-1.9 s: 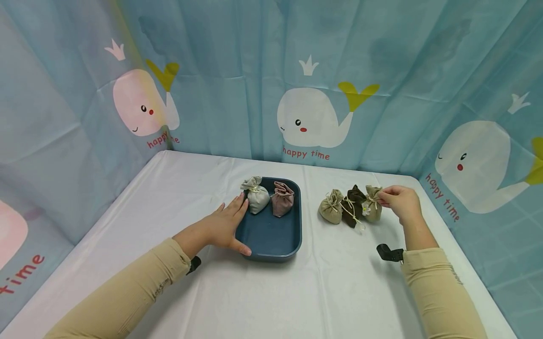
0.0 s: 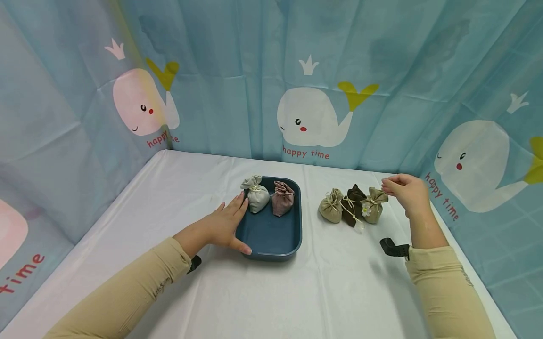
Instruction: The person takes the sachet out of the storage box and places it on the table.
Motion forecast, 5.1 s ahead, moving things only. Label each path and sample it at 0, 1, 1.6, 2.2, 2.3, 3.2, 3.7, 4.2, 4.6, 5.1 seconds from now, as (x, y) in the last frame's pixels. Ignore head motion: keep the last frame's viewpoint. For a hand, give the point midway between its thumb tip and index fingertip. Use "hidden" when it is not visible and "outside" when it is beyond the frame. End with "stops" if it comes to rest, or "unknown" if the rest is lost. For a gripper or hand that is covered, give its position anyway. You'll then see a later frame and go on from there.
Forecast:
pink drawstring sachet: (283, 201) (283, 201) (283, 201) (283, 201) (283, 200) (282, 200) (282, 200) (283, 199) (286, 196) (291, 193)
right hand: (382, 180) (324, 175) (296, 179) (285, 184) (284, 186) (282, 190) (283, 187) (285, 182) (289, 179) (297, 174)

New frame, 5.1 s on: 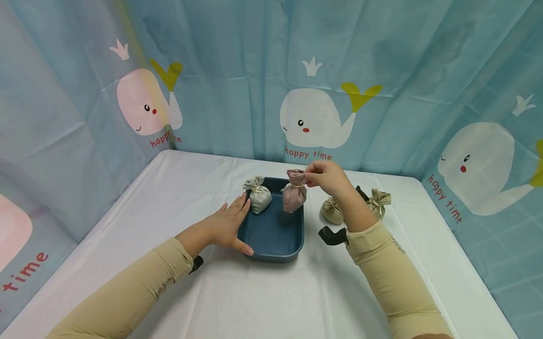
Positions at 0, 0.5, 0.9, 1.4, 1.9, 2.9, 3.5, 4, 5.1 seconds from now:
pink drawstring sachet: (294, 194) (309, 194) (325, 197) (336, 201) (349, 208) (349, 226) (345, 231) (343, 231) (346, 224)
right hand: (300, 175) (317, 174) (334, 177) (348, 180) (362, 189) (361, 210) (357, 214) (356, 211) (346, 183)

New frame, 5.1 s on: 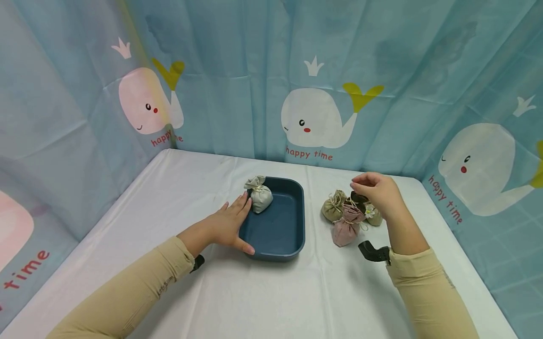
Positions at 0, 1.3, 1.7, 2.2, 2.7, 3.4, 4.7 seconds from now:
pale gray drawstring sachet: (260, 196) (260, 196) (260, 196) (260, 196) (259, 195) (261, 196) (269, 189)
right hand: (348, 183) (280, 169) (267, 171) (261, 176) (255, 179) (257, 181) (269, 171)

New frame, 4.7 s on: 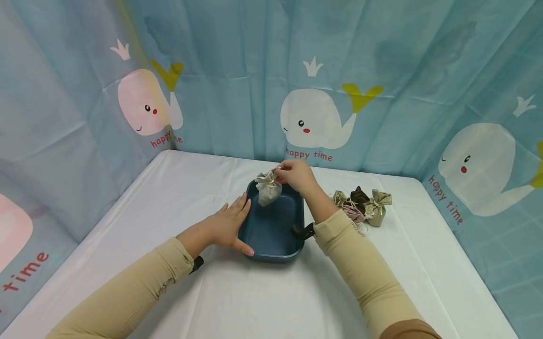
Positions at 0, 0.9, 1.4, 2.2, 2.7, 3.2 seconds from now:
pale gray drawstring sachet: (268, 190) (299, 189) (337, 193) (376, 208) (381, 213) (377, 225)
right hand: (268, 172) (304, 170) (345, 171) (389, 189) (396, 197) (390, 210)

